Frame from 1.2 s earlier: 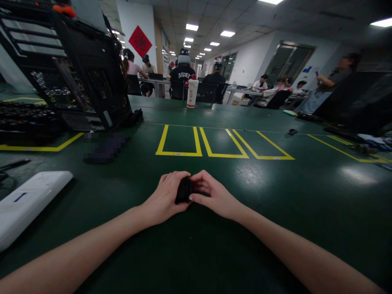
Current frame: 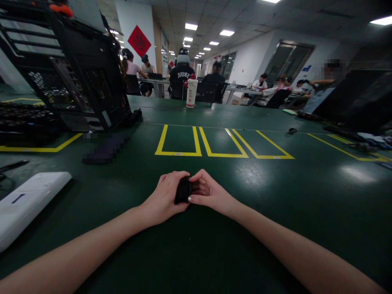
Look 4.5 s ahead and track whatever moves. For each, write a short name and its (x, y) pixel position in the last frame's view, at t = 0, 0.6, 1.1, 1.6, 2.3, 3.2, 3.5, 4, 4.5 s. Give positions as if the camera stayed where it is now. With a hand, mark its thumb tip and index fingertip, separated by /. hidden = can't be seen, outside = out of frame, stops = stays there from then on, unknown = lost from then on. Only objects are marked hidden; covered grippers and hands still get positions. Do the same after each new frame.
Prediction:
right hand: (191, 200)/(193, 183) (191, 198)/(192, 184) (192, 203)/(191, 184) (192, 199)/(191, 184) (191, 192)/(190, 180) stops

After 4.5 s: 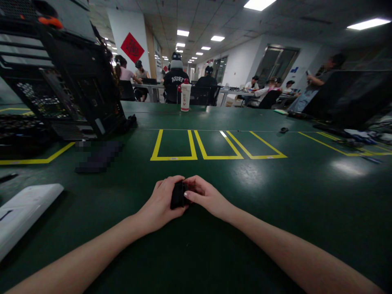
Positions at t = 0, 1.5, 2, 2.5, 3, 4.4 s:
left hand: (185, 206)/(186, 181) (184, 207)/(186, 181) (184, 206)/(186, 181) (185, 207)/(187, 181) (187, 210)/(192, 191) (186, 211)/(189, 183)
right hand: (187, 196)/(185, 185) (186, 200)/(185, 189) (188, 198)/(185, 188) (184, 198)/(185, 188) (181, 198)/(182, 190) (184, 198)/(185, 193)

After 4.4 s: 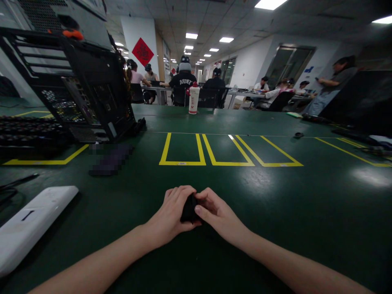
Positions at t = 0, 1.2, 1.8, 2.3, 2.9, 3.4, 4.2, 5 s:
right hand: (196, 209)/(196, 204) (195, 208)/(194, 198) (196, 210)/(194, 200) (196, 209)/(194, 201) (197, 219)/(195, 202) (197, 218)/(194, 201) (196, 211)/(196, 197) (198, 211)/(197, 200)

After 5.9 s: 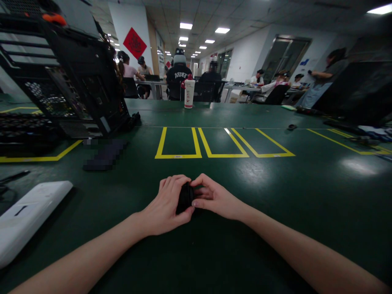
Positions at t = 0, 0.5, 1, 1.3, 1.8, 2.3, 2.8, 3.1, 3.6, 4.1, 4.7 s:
right hand: (194, 205)/(191, 188) (192, 207)/(192, 189) (193, 207)/(191, 189) (191, 198)/(190, 186) (192, 198)/(190, 186) (192, 197)/(189, 185) (192, 197)/(190, 186) (193, 201)/(190, 190) (192, 201)/(190, 189) (193, 208)/(191, 190) (193, 203)/(192, 189)

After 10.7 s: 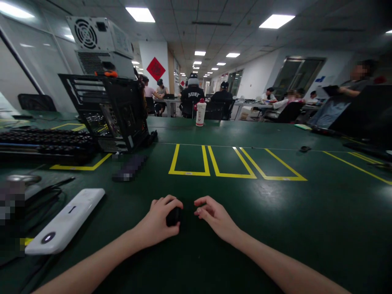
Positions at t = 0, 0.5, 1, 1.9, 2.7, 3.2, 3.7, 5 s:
small black plastic device: (173, 216) (116, 219) stops
small black plastic device: (146, 141) (146, 141) (153, 144) (175, 173) hidden hidden (133, 203) (133, 203)
small black plastic device: (154, 136) (154, 136) (154, 136) (154, 136) (156, 133) (159, 139) (146, 179) (194, 208)
left hand: (176, 224)/(183, 211) (125, 211)/(134, 186) (158, 145)/(156, 142) (179, 174)/(181, 173) (160, 131)/(158, 126) (162, 140)/(162, 139) (139, 184)/(144, 183) (202, 216)/(195, 187)
right hand: (198, 210)/(196, 204) (201, 206)/(198, 207) (200, 207)/(197, 206) (201, 208)/(198, 208) (199, 203)/(196, 207) (197, 206)/(191, 204) (201, 215)/(196, 215) (201, 209)/(198, 205)

